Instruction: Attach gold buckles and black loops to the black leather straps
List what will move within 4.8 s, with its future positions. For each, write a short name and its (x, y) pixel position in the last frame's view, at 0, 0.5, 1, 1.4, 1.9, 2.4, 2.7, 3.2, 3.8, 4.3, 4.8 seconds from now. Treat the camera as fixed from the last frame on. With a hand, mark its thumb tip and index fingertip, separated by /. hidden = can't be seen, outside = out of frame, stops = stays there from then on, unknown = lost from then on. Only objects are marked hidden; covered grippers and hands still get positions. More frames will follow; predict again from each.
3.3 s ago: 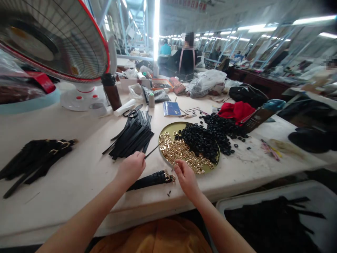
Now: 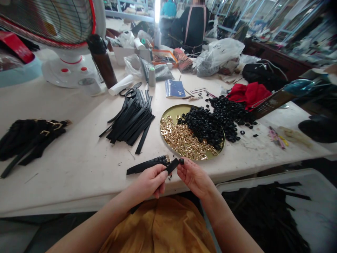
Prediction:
black leather strap: (161, 175) (172, 167) (174, 166) (173, 164) (169, 159) (162, 162) (164, 167) (169, 169) (169, 162) (160, 176) (162, 168)
small black loop: (182, 162) (183, 161) (191, 153) hidden hidden hidden hidden hidden hidden hidden hidden
small black loop: hidden hidden hidden hidden (190, 148) (180, 156) (175, 161) (175, 165) hidden hidden hidden
left hand: (169, 173)/(167, 179) (174, 169)/(173, 178) (176, 168)/(174, 175) (175, 167)/(171, 176) (175, 159)/(174, 169) (170, 161)/(170, 169) (171, 167)/(173, 171) (175, 170)/(176, 176) (170, 163)/(169, 164) (169, 161)/(169, 168) (173, 157)/(171, 165)
right hand: (184, 160)/(183, 159) (187, 159)/(187, 160) (190, 155)/(189, 151) (206, 133)/(205, 131) (193, 143)/(189, 143) (182, 155)/(179, 156) (178, 160)/(177, 158) (177, 167)/(177, 163) (176, 163)/(173, 160) (188, 139)/(190, 141) (177, 161)/(173, 162)

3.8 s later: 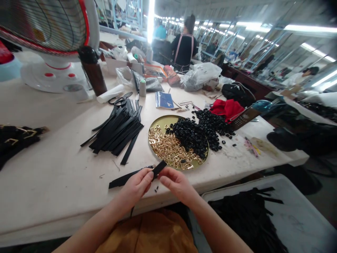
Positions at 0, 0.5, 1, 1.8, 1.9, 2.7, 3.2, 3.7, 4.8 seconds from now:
black leather strap: (155, 172) (145, 188) (148, 179) (146, 175) (146, 175) (144, 173) (145, 177) (154, 179) (152, 181)
gold buckle: hidden hidden (160, 173) (158, 174) (159, 176) (159, 172) (159, 174) (160, 173) (158, 179)
left hand: (155, 174)/(156, 175) (155, 171)/(155, 179) (159, 167)/(157, 176) (156, 173)/(154, 179) (158, 174)/(155, 179) (156, 171)/(153, 175) (157, 176)/(154, 181) (158, 180)/(161, 184) (160, 183)/(156, 188)
right hand: (162, 174)/(159, 170) (175, 149)/(177, 151) (163, 171)/(159, 172) (161, 175)/(162, 167) (164, 173)/(162, 166) (160, 172)/(160, 175) (158, 178)/(159, 167) (163, 172)/(162, 169) (165, 173)/(163, 181)

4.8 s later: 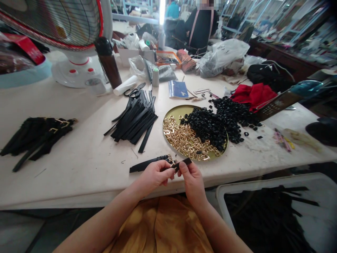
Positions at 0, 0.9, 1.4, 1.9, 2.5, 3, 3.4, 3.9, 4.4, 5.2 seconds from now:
black leather strap: (168, 169) (170, 169) (170, 167) (177, 171) (163, 166) (169, 166) (173, 158) (174, 166) (177, 166) (172, 178)
gold buckle: (174, 167) hidden hidden hidden hidden hidden hidden hidden (187, 165) (186, 179)
small black loop: (199, 152) (199, 152) (199, 152) (199, 152) (199, 152) (193, 152) (187, 153) (184, 164) hidden hidden
left hand: (176, 170)/(173, 175) (178, 171)/(176, 168) (181, 169)/(177, 165) (182, 173)/(183, 167) (172, 163)/(170, 168) (175, 164)/(173, 169) (181, 157)/(181, 162) (178, 166)/(177, 172) unknown
right hand: (181, 162)/(179, 169) (182, 166)/(177, 172) (192, 165)/(190, 161) (188, 164)/(188, 169) (222, 151)/(221, 152) (199, 150)/(199, 150) (191, 152)/(190, 155) (184, 162)/(184, 161) (190, 164)/(186, 166) (186, 175)/(182, 177)

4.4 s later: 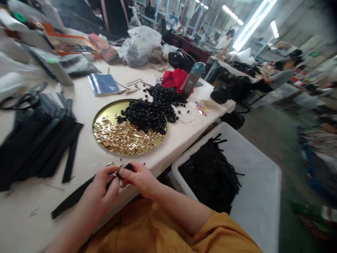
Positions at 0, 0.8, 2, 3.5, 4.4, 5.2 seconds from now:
black leather strap: (115, 179) (98, 204) (95, 208) (45, 216) stops
black leather strap: (72, 157) (72, 157) (72, 157) (70, 159) (90, 206) (100, 173)
gold buckle: (118, 174) (133, 183) (133, 184) (118, 174) stops
right hand: (123, 171)/(125, 173) (121, 186)/(122, 189) (115, 193)/(115, 193) (143, 137)/(141, 135) (138, 132)/(137, 131) (114, 162)/(114, 158)

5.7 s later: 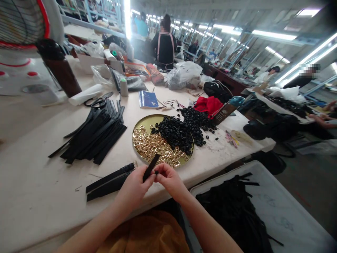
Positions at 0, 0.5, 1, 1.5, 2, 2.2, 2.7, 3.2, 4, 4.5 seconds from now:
black leather strap: (146, 176) (133, 194) (128, 201) (124, 211) (124, 207) (132, 195) (141, 194) (135, 194) (127, 186) (131, 182)
small black loop: (156, 172) (185, 151) hidden hidden hidden hidden hidden hidden hidden hidden
small black loop: hidden hidden hidden (155, 171) (153, 175) (150, 180) (146, 190) hidden hidden hidden
left hand: (157, 175)/(154, 176) (151, 173)/(150, 178) (148, 176)/(150, 181) (143, 184)/(152, 181) (142, 188)/(149, 192) (141, 190)/(143, 199) (145, 197)/(148, 202) (139, 196)/(144, 179) (136, 180)/(134, 188) (144, 176)/(143, 179)
right hand: (153, 177)/(154, 173) (188, 150)/(186, 146) (178, 143)/(179, 144) (156, 170)/(154, 169) (154, 173)/(152, 174) (151, 179)/(150, 177) (147, 193)/(145, 191) (139, 193)/(137, 193) (157, 158)/(158, 161) (144, 175)/(144, 175)

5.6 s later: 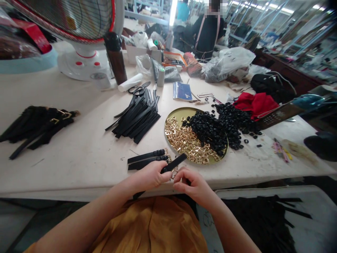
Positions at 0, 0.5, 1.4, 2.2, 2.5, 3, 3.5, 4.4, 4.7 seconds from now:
black leather strap: (164, 170) (167, 169) (171, 169) (167, 167) (166, 170) (167, 169) (168, 166) stops
gold buckle: (174, 174) (183, 163) (185, 164) (174, 165) (171, 168) (172, 165) hidden hidden hidden
left hand: (172, 173)/(168, 176) (171, 169)/(170, 176) (168, 173)/(172, 167) (174, 170)/(171, 175) (174, 172)/(170, 178) (174, 171)/(167, 177) (174, 166)/(172, 171) (176, 164)/(175, 169) (176, 164)/(175, 170)
right hand: (175, 181)/(177, 182) (184, 162)/(182, 160) (190, 158)/(184, 162) (179, 165)/(177, 167) (177, 165)/(175, 168) (174, 169)/(174, 171) (187, 160)/(185, 155) (184, 157)/(179, 153) (182, 162)/(181, 158)

